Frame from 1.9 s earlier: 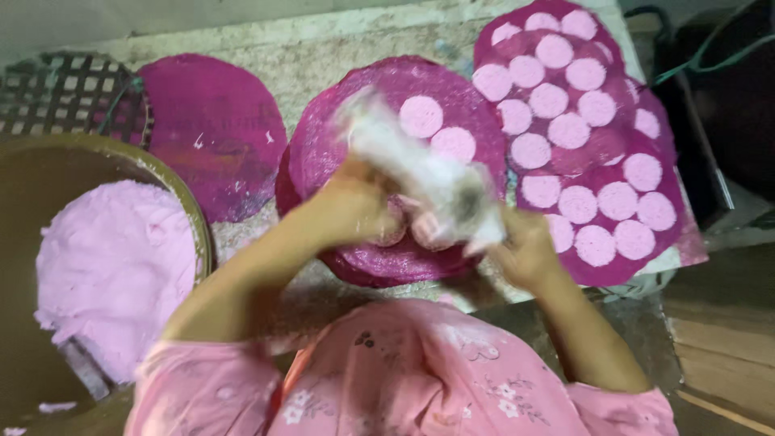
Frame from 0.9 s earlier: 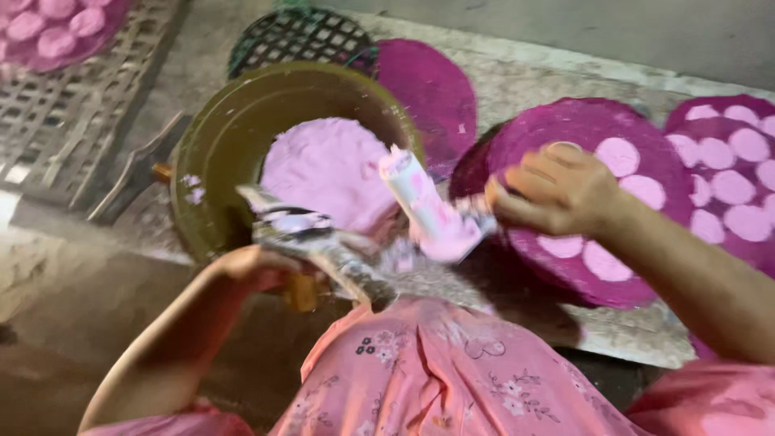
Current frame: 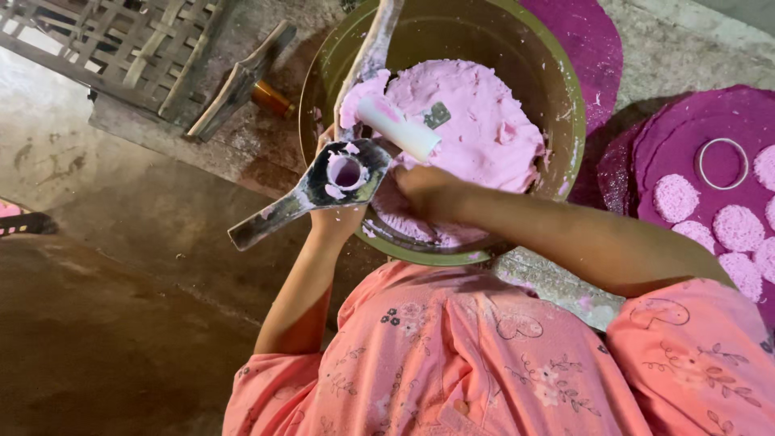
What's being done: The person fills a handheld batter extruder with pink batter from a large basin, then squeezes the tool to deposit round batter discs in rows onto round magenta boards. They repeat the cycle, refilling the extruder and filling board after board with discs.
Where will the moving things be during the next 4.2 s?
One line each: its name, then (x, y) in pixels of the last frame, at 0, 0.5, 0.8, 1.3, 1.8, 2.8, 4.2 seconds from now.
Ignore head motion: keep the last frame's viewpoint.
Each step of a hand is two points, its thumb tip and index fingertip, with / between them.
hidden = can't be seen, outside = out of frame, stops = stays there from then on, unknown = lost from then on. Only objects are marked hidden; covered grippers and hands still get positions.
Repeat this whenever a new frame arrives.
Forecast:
extruder barrel with dark handles and brass nozzle: (346, 173) (342, 175) (340, 173) (358, 156) (429, 181) (405, 92) (387, 121)
extruder plunger with pale handles: (367, 103) (362, 106) (363, 105) (379, 86) (489, 135) (443, 31) (411, 29)
flat metal spatula: (430, 124) (434, 117) (431, 119) (517, 211) (559, 193) (478, 166) (519, 156)
left hand: (378, 166)/(360, 141) (374, 166)/(357, 140) (372, 164)/(347, 132) (388, 153)/(372, 121) (460, 179)/(445, 140) (412, 101)/(397, 55) (400, 103)/(371, 44)
right hand: (396, 209)/(402, 185) (430, 165)/(417, 152) (428, 185)/(431, 186) (550, 222)/(537, 214) (509, 202)/(496, 181) (513, 201)/(501, 181) (546, 172)/(536, 164)

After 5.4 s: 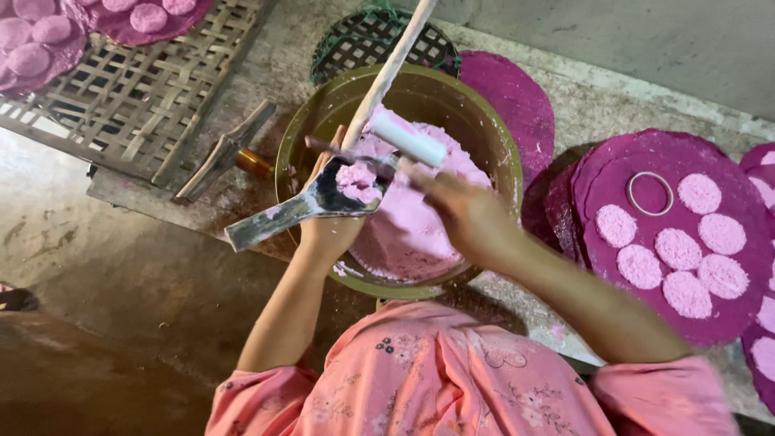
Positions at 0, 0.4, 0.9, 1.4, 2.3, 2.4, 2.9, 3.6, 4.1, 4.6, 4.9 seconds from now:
extruder barrel with dark handles and brass nozzle: (348, 185) (348, 170) (331, 163) (535, 266) (763, 277) outside outside (750, 269) (716, 247) (682, 229) (698, 217)
extruder plunger with pale handles: (373, 117) (353, 93) (359, 78) (710, 277) outside outside outside outside (767, 232) (712, 217) (726, 207)
flat metal spatula: (375, 163) (405, 173) hidden hidden (390, 233) stops
metal ring mold: (650, 194) (650, 194) (650, 194) (650, 194) (650, 194) (650, 194) (650, 194) (657, 233) (673, 228) stops
round magenta mesh board: (672, 234) (672, 234) (672, 234) (672, 234) (657, 231) (652, 229) (660, 220) (687, 213) stops
left hand: (370, 183)/(349, 145) (363, 178)/(345, 154) (353, 177)/(357, 166) (557, 293)/(569, 261) (643, 183)/(613, 153) (611, 181)/(584, 166) (602, 249)/(599, 190) (680, 238)/(649, 186) (675, 152)/(690, 150) (627, 142)/(639, 146) (647, 127)/(658, 132)
right hand: (431, 203)/(403, 170) (431, 208)/(422, 184) (439, 200)/(428, 154) (700, 299)/(689, 224) outside/(743, 319) outside/(761, 326) outside/(755, 303) outside/(737, 311) outside/(740, 287) (752, 242)/(735, 295) (762, 231)/(745, 267)

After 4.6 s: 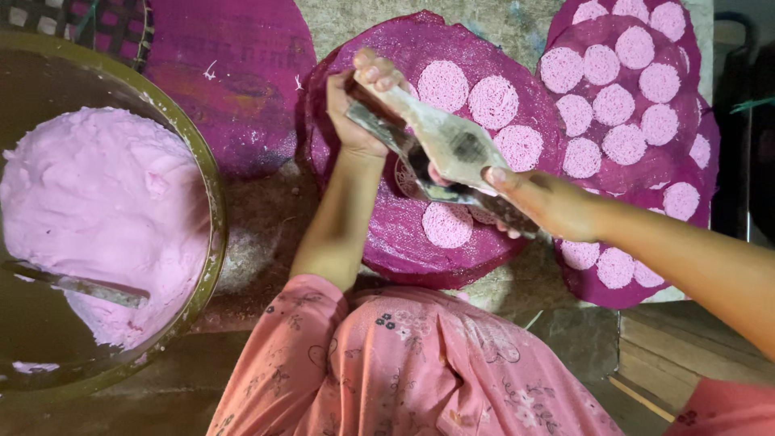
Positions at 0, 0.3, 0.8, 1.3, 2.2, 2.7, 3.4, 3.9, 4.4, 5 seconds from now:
extruder barrel with dark handles and brass nozzle: (431, 172) (445, 151) (438, 170) (440, 144) (571, 144) (542, 146) (364, 152) (376, 134) (386, 142) (383, 123)
extruder plunger with pale handles: (459, 148) (470, 133) (460, 143) (461, 125) (619, 163) (584, 158) (378, 126) (391, 113) (399, 117) (400, 98)
metal ring mold: (417, 176) (417, 176) (417, 176) (417, 176) (406, 155) (371, 155) stops
left hand: (349, 65)/(359, 70) (365, 37)/(375, 44) (351, 54)/(366, 60) (350, 31)/(371, 40) (394, 199)/(381, 119) (376, 190)/(354, 104) (215, 64)/(263, 85) (242, 40)/(285, 69) (260, 61)/(296, 79) (258, 38)/(303, 43)
right hand: (497, 173)/(502, 226) (502, 159)/(507, 193) (490, 164)/(495, 209) (491, 154)/(494, 176) (633, 211)/(567, 169) (605, 203)/(549, 161) (416, 135)/(432, 165) (421, 125)/(439, 139) (427, 130)/(437, 143) (435, 106)/(452, 134)

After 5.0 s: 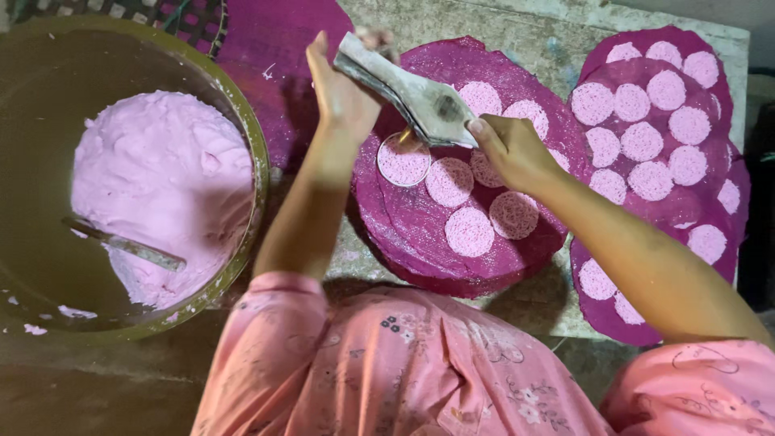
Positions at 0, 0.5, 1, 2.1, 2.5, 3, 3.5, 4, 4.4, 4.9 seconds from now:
extruder barrel with dark handles and brass nozzle: (421, 131) (464, 99) (558, 140) (289, 378) (163, 379) (59, 249) outside outside outside (162, 178)
extruder plunger with pale handles: (440, 110) (484, 87) (580, 142) (345, 412) outside (44, 197) outside outside outside (227, 129)
flat metal spatula: (126, 245) (126, 245) (126, 245) (126, 245) (126, 245) (126, 245) (123, 157) (138, 153) (193, 276) (246, 215)
metal ring mold: (403, 160) (404, 159) (405, 158) (412, 219) stops
left hand: (320, 46)/(360, 54) (376, 147)/(358, 103) (408, 197)/(387, 110) (375, 394)/(387, 388) (136, 366)/(170, 347) (58, 283)/(81, 262) outside (8, 237)/outside (16, 216)/outside (188, 199)/(184, 168)
right hand: (472, 120)/(484, 148) (511, 117)/(491, 142) (593, 179)/(545, 187) (398, 432)/(402, 348) outside/(252, 417) (103, 181)/(43, 157) (143, 226)/(151, 214) (176, 261)/(190, 252) (208, 294)/(202, 272) (189, 231)/(186, 216)

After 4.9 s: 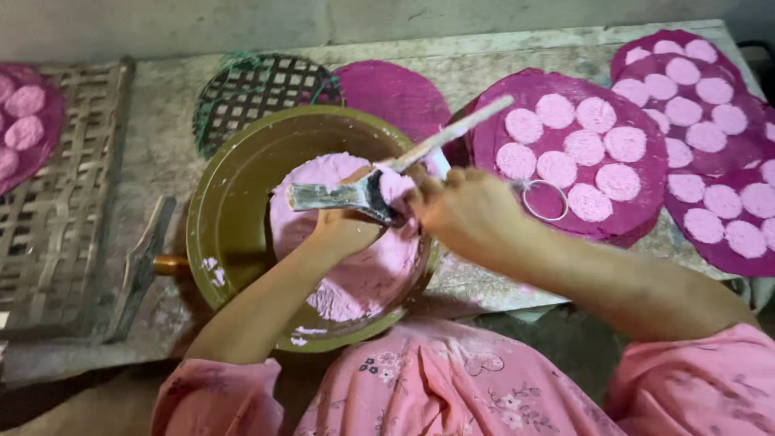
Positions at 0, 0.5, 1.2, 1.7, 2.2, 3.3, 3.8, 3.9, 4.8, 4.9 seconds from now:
extruder barrel with dark handles and brass nozzle: (380, 196) (423, 119) (495, 137) (528, 190) (570, 166) (614, 127) outside (418, 18) (687, 208) (689, 200)
extruder plunger with pale handles: (430, 145) (469, 50) (561, 87) (600, 174) (647, 143) (674, 59) outside outside outside outside
flat metal spatula: (484, 185) (473, 160) (572, 195) (625, 220) (677, 202) (626, 173) (436, 216) (419, 216) (409, 210) (409, 210)
left hand: (401, 208)/(395, 185) (425, 135)/(421, 102) (509, 146)/(514, 74) (526, 202)/(550, 165) (579, 142)/(600, 143) (615, 138)/(606, 58) (472, 43)/(463, 14) (444, 76)/(446, 66) (691, 228)/(710, 198) (697, 221)/(706, 198)
right hand: (443, 210)/(434, 202) (483, 193)/(486, 161) (586, 218)/(572, 209) (639, 240)/(644, 221) (717, 236)/(706, 212) (631, 202)/(625, 183) (473, 234)/(447, 209) (457, 206)/(438, 183) (774, 239)/outside outside

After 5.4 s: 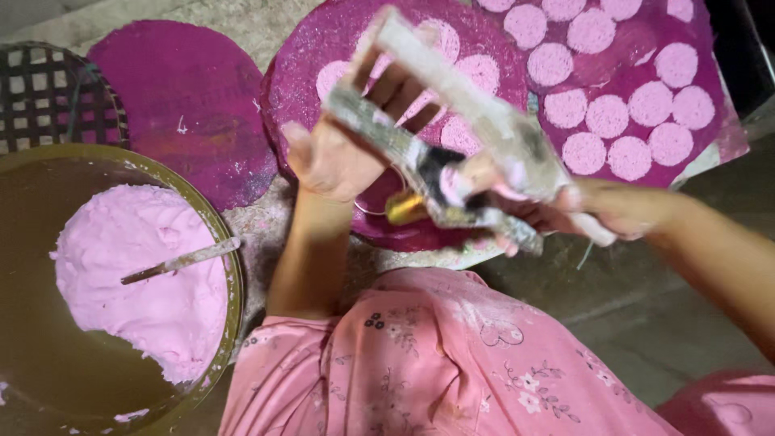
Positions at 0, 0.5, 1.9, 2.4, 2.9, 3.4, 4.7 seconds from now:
extruder barrel with dark handles and brass nozzle: (441, 188) (514, 147) (393, 199) (413, 179) (395, 192) (409, 174) (340, 90)
extruder plunger with pale handles: (515, 151) (597, 160) (416, 167) (434, 154) (413, 164) (428, 150) (361, 74)
metal ring mold: (379, 190) (379, 190) (379, 190) (379, 190) (379, 190) (379, 190) (313, 249)
left hand: (303, 141)/(408, 40) (282, 124)/(265, 107) (296, 104)/(302, 111) (327, 92)/(333, 98) (304, 101)/(316, 108) (315, 90)/(328, 99) (346, 270)/(302, 232)
right hand: (570, 193)/(505, 199) (601, 248)/(549, 190) (456, 195)/(465, 238) (466, 182)/(493, 215) (450, 187)/(471, 230) (461, 180)/(473, 208) (372, 158)/(374, 115)

